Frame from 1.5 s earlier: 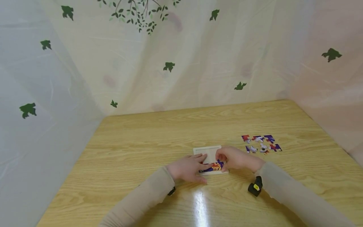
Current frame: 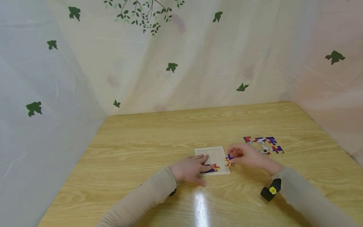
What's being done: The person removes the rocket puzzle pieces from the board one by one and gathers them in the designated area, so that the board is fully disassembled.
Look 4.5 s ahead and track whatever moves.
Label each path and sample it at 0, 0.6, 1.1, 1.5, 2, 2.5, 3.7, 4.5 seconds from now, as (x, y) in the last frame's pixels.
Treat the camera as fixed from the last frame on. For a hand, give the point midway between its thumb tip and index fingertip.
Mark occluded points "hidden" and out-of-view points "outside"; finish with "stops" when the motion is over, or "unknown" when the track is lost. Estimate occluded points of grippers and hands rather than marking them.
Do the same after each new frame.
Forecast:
purple and yellow puzzle piece: (229, 161) (242, 159) (257, 159) (271, 156) (285, 160) (287, 161) (284, 153) (284, 153)
right hand: (229, 158) (241, 155) (255, 155) (270, 151) (284, 155) (286, 157) (283, 151) (273, 150)

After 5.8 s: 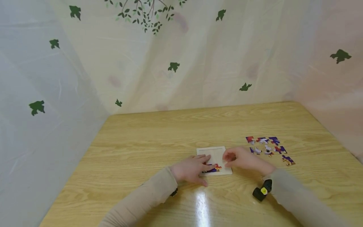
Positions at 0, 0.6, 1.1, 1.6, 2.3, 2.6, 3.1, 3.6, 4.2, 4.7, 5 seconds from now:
purple and red-orange puzzle piece: (215, 168) (215, 168) (215, 168) (212, 168) (213, 168) (213, 168) (213, 168) (213, 168) (213, 167) (220, 165) (228, 163)
left hand: (213, 175) (212, 175) (205, 176) (205, 175) unknown
right hand: (225, 163) (220, 164) (216, 165) (216, 167) (215, 166) (215, 167) (215, 167) (215, 167) (212, 167) (218, 164) (227, 161)

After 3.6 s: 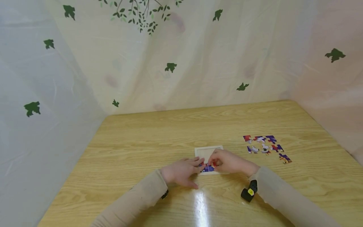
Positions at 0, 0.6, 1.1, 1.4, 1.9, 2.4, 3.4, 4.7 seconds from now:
purple and red-orange puzzle piece: (211, 167) (211, 166) (217, 164) (225, 163) (243, 155) (261, 150) (269, 156) (270, 157)
right hand: (212, 167) (210, 166) (216, 163) (225, 161) (242, 154) (261, 150) (270, 156) (271, 157)

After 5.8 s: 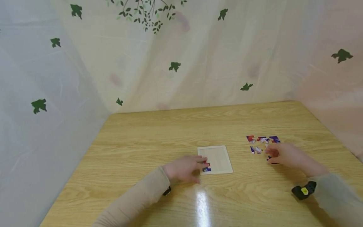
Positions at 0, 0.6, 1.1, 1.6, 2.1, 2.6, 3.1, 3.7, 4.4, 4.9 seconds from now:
blue and red puzzle piece: (207, 168) (207, 168) (207, 168) (207, 168) (207, 168) (205, 168) (204, 167) (205, 167) (212, 167) (221, 167)
left hand: (206, 173) (204, 165) stops
right hand: (266, 159) (233, 160) (213, 160) (207, 164) (206, 166) (206, 167) (206, 166) (204, 164) (211, 163) (219, 162)

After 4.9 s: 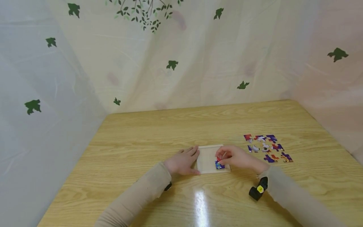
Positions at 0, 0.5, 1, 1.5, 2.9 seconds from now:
blue and red puzzle piece: (220, 164) (236, 159) (255, 154) (259, 157) (258, 156)
right hand: (218, 159) (234, 156) (251, 151) (254, 155) (254, 154)

